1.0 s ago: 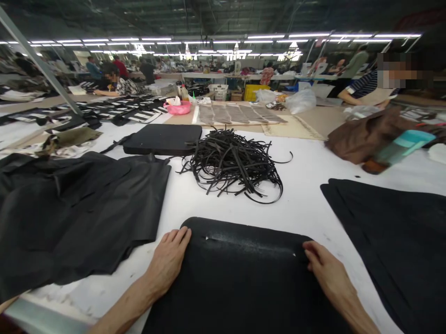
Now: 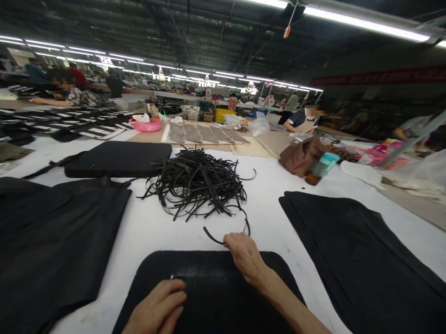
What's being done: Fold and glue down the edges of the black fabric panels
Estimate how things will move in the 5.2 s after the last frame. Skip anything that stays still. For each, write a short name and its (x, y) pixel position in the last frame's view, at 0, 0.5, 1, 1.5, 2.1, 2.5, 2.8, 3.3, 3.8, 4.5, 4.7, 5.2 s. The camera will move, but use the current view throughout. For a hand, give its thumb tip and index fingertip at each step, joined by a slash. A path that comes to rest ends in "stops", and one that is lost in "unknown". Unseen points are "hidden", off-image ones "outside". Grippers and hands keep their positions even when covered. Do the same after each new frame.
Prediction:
thin black strip: (230, 244) (217, 315) outside (225, 312) (219, 289) (217, 284) (217, 283) stops
thin black strip: (245, 228) hidden hidden hidden hidden hidden outside hidden hidden (268, 326) (268, 328) outside
left hand: (181, 308)/(189, 295) (195, 317)/outside outside (181, 309)/(176, 327) (181, 287)/(167, 299) (177, 282)/(168, 295) (178, 280)/(167, 295) (177, 279)/(169, 291) (173, 279)/(169, 290) (168, 284)/(168, 290) (167, 286)/(168, 289) (168, 281)/(165, 286)
right hand: (230, 243)/(228, 248) (245, 310)/(247, 324) outside (279, 306)/(281, 319) (271, 283)/(278, 299) (271, 277)/(275, 292) (271, 277)/(277, 291) (269, 277)/(277, 292) (267, 278)/(275, 295) stops

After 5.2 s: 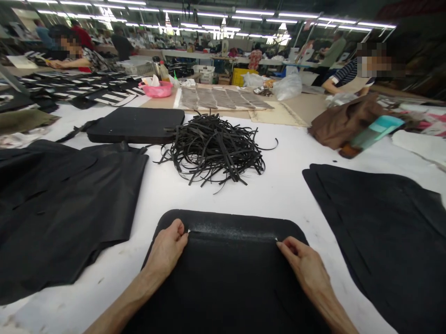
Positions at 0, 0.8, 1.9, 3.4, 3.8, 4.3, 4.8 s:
thin black strip: (277, 292) (282, 292) hidden hidden (254, 288) (233, 280) (238, 234)
left hand: (185, 234)/(183, 237) (184, 254)/(209, 239) (181, 254)/(203, 236) (165, 252)/(181, 239) (232, 281)/(237, 284) (228, 273)/(218, 291) (192, 225)/(193, 229)
right hand: (280, 243)/(288, 258) (285, 242)/(289, 257) (296, 257)/(281, 239) (311, 278)/(289, 252) (281, 258)/(266, 251) (246, 274)/(250, 295) (285, 242)/(282, 246)

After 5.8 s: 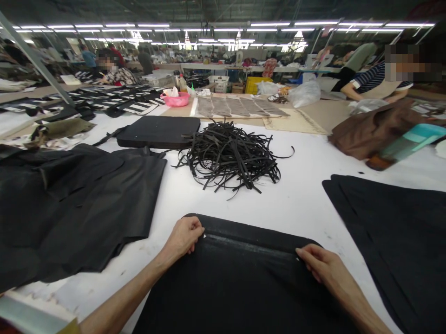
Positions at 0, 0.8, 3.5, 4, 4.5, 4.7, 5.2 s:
black fabric panel with slit: (240, 283) (240, 283) (240, 283) (240, 283) (240, 283) (240, 283) (246, 293)
left hand: (202, 229)/(201, 234) (203, 229)/(200, 233) (183, 245)/(203, 231) (216, 260)/(237, 240) (224, 252)/(246, 241) (205, 248)/(225, 237) (171, 237)/(187, 228)
right hand: (296, 248)/(304, 263) (297, 248)/(306, 264) (306, 257)/(304, 254) (268, 258)/(255, 242) (264, 260)/(253, 241) (292, 267)/(280, 248) (321, 271)/(306, 266)

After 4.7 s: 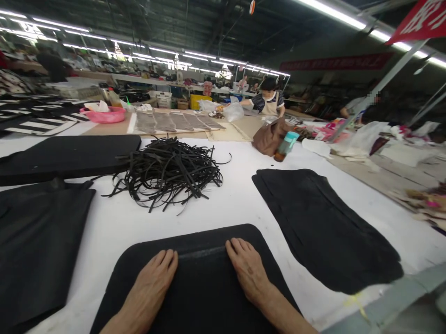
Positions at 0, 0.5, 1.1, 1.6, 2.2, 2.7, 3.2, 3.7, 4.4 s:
black fabric panel with slit: (199, 286) (197, 298) (197, 302) (191, 318) (201, 316) (202, 310) (198, 297) (194, 299) (193, 312)
left hand: (155, 277)/(178, 255) (106, 285)/(131, 265) (203, 298)/(214, 277) (199, 297)/(213, 275) (208, 269)/(213, 249) (227, 267)/(235, 257) (227, 260)/(228, 269) (224, 258)/(228, 259) (152, 272)/(165, 267)
right hand: (237, 254)/(227, 242) (254, 247)/(246, 248) (204, 241)/(208, 240) (216, 228)/(210, 226) (205, 237)/(204, 240) (201, 232)/(209, 232) (235, 233)/(228, 226) (236, 249)/(223, 243) (237, 254)/(228, 260)

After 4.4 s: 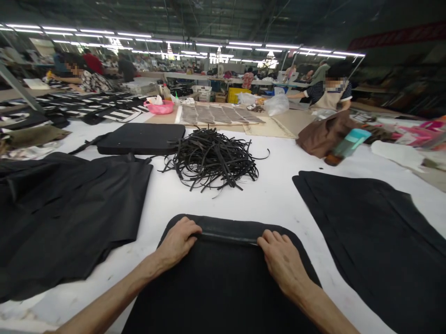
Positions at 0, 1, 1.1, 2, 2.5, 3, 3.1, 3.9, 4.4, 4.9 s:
left hand: (191, 237)/(202, 237) (197, 237)/(201, 243) (197, 239)/(201, 244) (185, 238)/(197, 237) (181, 241)/(196, 240) (202, 252)/(215, 247) (201, 253)/(213, 245) (215, 252)/(232, 241) (232, 253)/(244, 247) (239, 257)/(249, 252)
right hand: (269, 248)/(259, 250) (221, 245)/(217, 245) (221, 246)/(216, 245) (223, 251)/(213, 242) (223, 251)/(214, 242) (222, 250)/(217, 243) (227, 251)/(222, 244) (259, 249)/(253, 250) (257, 254)/(254, 252) (262, 257)/(259, 256)

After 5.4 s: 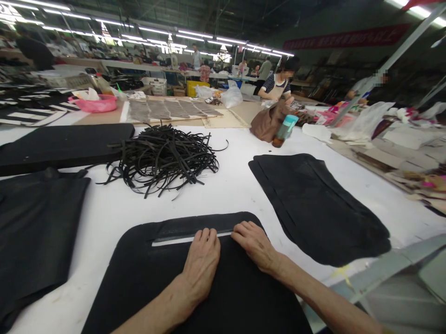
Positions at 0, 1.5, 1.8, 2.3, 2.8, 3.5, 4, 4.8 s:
left hand: (211, 250)/(218, 241) (136, 270)/(153, 255) (137, 248)/(154, 244) (136, 246)/(151, 247) (150, 243)/(155, 244) (152, 239)/(157, 242) stops
right hand: (237, 239)/(233, 240) (254, 236)/(245, 235) (197, 239)/(195, 246) (171, 243)/(168, 244) (169, 236)/(168, 242) (180, 236)/(177, 238) (188, 231)/(187, 237) (192, 226)/(189, 233)

